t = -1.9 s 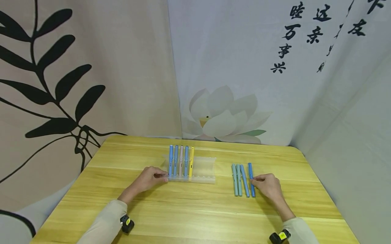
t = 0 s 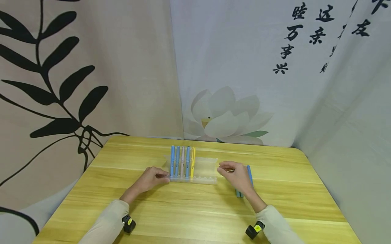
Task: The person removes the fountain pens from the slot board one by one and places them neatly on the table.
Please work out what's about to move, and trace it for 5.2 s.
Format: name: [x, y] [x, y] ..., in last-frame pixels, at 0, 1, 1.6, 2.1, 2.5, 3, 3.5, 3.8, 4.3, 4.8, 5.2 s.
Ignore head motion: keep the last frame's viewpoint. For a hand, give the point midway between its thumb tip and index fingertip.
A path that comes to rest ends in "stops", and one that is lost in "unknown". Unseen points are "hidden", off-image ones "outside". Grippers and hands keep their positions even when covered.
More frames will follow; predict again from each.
yellow fountain pen: [193, 164] [193, 164] [193, 164] [193, 164] [195, 159] [201, 159] [211, 160] [219, 161] [236, 164] [248, 167] [256, 171]
right hand: [214, 167] [191, 165] [188, 167] [188, 166] [190, 162] [196, 162] [207, 163] [215, 164] [230, 167] [243, 169] [251, 173]

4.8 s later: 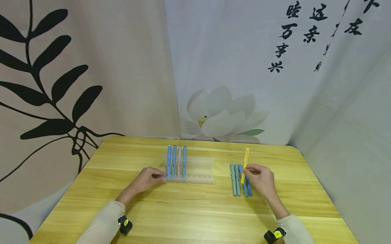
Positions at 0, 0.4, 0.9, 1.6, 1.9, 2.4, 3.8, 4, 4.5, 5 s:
yellow fountain pen: [245, 165] [253, 170] [256, 175] [254, 178] stops
right hand: [240, 168] [248, 172] [251, 178] [250, 181] [250, 181] [249, 176] [199, 166] [193, 166] [185, 165] [181, 166]

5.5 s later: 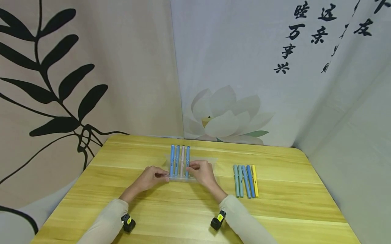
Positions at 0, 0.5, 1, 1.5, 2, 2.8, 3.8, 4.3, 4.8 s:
light blue fountain pen: [188, 162] [188, 160] [191, 158] [203, 158] [215, 157] [236, 160] [260, 167] [265, 174] [264, 180]
right hand: [184, 166] [184, 163] [187, 161] [199, 160] [210, 160] [231, 163] [256, 169] [261, 175] [260, 181]

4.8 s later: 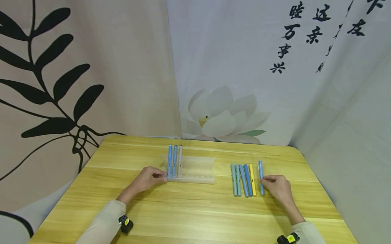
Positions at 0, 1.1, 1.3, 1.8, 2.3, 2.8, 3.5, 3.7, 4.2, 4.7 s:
right hand: [257, 179] [256, 177] [252, 173] [235, 166] [215, 164] [198, 163] [182, 165] [179, 165] [176, 166] [176, 167]

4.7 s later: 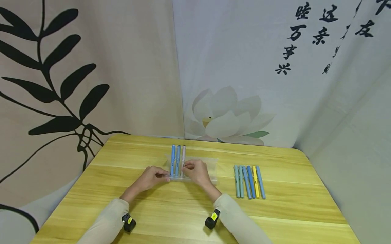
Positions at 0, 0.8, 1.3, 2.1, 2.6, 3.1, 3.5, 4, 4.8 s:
pale pink fountain pen: [183, 161] [189, 157] [199, 156] [219, 158] [235, 159] [249, 165] [259, 170] [269, 175] [268, 181]
right hand: [178, 167] [185, 160] [194, 160] [214, 161] [230, 163] [244, 169] [255, 172] [264, 178] [264, 184]

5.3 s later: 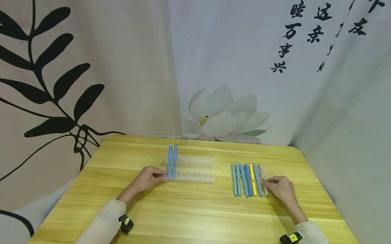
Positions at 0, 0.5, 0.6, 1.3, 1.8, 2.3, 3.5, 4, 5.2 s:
light blue fountain pen: [175, 161] [175, 161] [175, 161] [175, 161] [175, 161] [175, 161] [175, 161] [175, 161] [188, 157]
right hand: [261, 182] [260, 176] [257, 173] [229, 162] [211, 162] [191, 164] [170, 167] [170, 167] [183, 162]

